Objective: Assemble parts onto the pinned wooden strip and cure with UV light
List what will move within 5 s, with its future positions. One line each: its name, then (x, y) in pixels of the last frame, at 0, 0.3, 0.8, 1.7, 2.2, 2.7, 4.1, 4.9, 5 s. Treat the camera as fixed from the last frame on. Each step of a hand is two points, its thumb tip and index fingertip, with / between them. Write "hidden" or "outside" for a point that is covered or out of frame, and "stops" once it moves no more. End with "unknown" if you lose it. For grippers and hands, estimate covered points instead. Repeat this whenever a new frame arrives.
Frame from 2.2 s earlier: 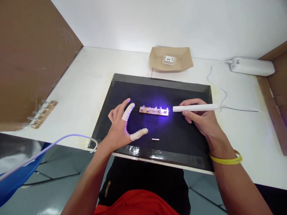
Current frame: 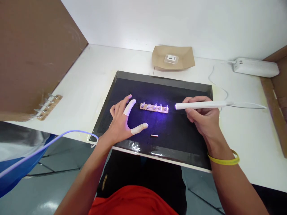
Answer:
white UV light pen with cord: (200, 105) (193, 107) (196, 106) (195, 106) (194, 105) (189, 125) (196, 96) (200, 104) (201, 106)
left hand: (146, 123)/(136, 99) (146, 123)/(136, 99) (141, 119)/(119, 93) (128, 116)/(113, 102) (96, 102)/(95, 93) (101, 100)/(92, 94) (111, 102)/(101, 93) stops
right hand: (184, 108)/(191, 103) (178, 110)/(185, 106) (179, 109)/(186, 105) (179, 109)/(186, 105) (179, 109)/(185, 104) (189, 120)/(181, 115) (185, 99)/(188, 97) (193, 105)/(191, 101) (192, 107)/(192, 103)

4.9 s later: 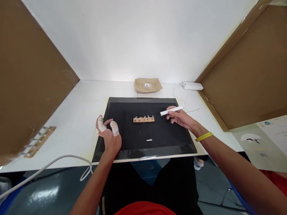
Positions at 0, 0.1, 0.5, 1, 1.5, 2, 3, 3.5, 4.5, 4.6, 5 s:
white UV light pen with cord: (171, 110) (172, 111) (169, 111) (168, 106) (167, 110) (166, 105) (170, 107) (171, 108) (168, 108) stops
left hand: (112, 121)/(102, 116) (111, 122)/(102, 116) (110, 123)/(104, 115) (112, 121)/(103, 117) (115, 104)/(103, 99) (119, 97)/(105, 90) (117, 97)/(103, 89) (115, 96)/(102, 89) stops
right hand: (167, 112)/(167, 110) (167, 113)/(167, 111) (162, 114)/(165, 108) (162, 110)/(166, 105) (161, 114)/(163, 107) (160, 110)/(162, 105) (165, 111)/(167, 108) (166, 111)/(167, 108) (162, 112)/(163, 109) (161, 112)/(162, 109) (160, 111)/(161, 107)

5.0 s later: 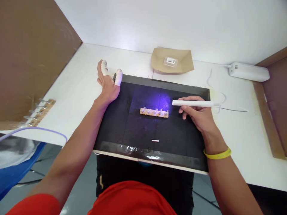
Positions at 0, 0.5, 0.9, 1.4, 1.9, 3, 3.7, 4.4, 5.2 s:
white UV light pen with cord: (193, 103) (195, 107) (200, 107) (203, 107) (199, 119) (190, 140) (187, 139) (200, 102) (194, 93)
left hand: (121, 70)/(103, 59) (122, 70)/(105, 59) (122, 72)/(106, 59) (121, 72)/(105, 59) (122, 73)/(107, 58) stops
right hand: (180, 106)/(184, 100) (182, 111)/(185, 105) (186, 112)/(190, 106) (189, 112)/(193, 107) (184, 119)/(189, 114) (176, 133)/(182, 130) (174, 133)/(178, 130) (186, 108)/(190, 103) (183, 101)/(187, 96)

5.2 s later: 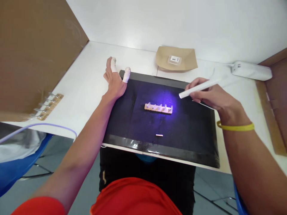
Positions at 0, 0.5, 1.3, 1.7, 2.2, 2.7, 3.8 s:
white UV light pen with cord: (199, 88) (205, 104) (205, 105) (204, 105) (204, 106) (201, 104) (200, 131)
left hand: (130, 68)/(115, 56) (131, 70)/(117, 56) (132, 70)/(115, 55) (132, 71)/(115, 54) (131, 71)/(114, 55) (132, 71)/(118, 56) (131, 73)/(120, 61)
right hand: (187, 96)/(191, 91) (192, 108)/(197, 103) (190, 109)/(196, 105) (190, 108)/(194, 105) (190, 108)/(195, 105) (187, 104)/(191, 101) (173, 116)/(173, 95)

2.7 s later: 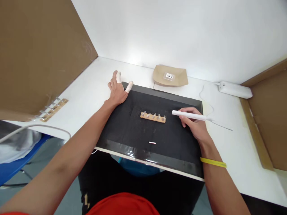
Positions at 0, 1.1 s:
white UV light pen with cord: (190, 115) (191, 141)
right hand: (179, 115)/(182, 113) (167, 126)/(167, 106)

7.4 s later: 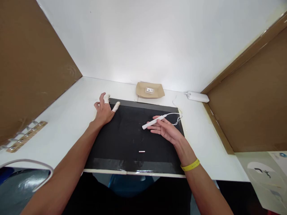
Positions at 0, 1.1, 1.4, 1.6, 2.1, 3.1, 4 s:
white UV light pen with cord: (153, 122) (153, 117) (156, 118) (159, 119) (165, 114) (173, 129) (181, 138)
left hand: (118, 103)/(110, 94) (117, 103)/(110, 95) (118, 103)/(111, 96) (118, 103)/(111, 96) (119, 103)/(112, 96) (118, 102)/(113, 96) (119, 102)/(114, 98)
right hand: (156, 119)/(153, 118) (148, 122)/(148, 113) (148, 121)/(150, 112) (150, 119)/(152, 110) (157, 113)/(159, 110) (178, 126)/(169, 121) (154, 139)/(154, 134)

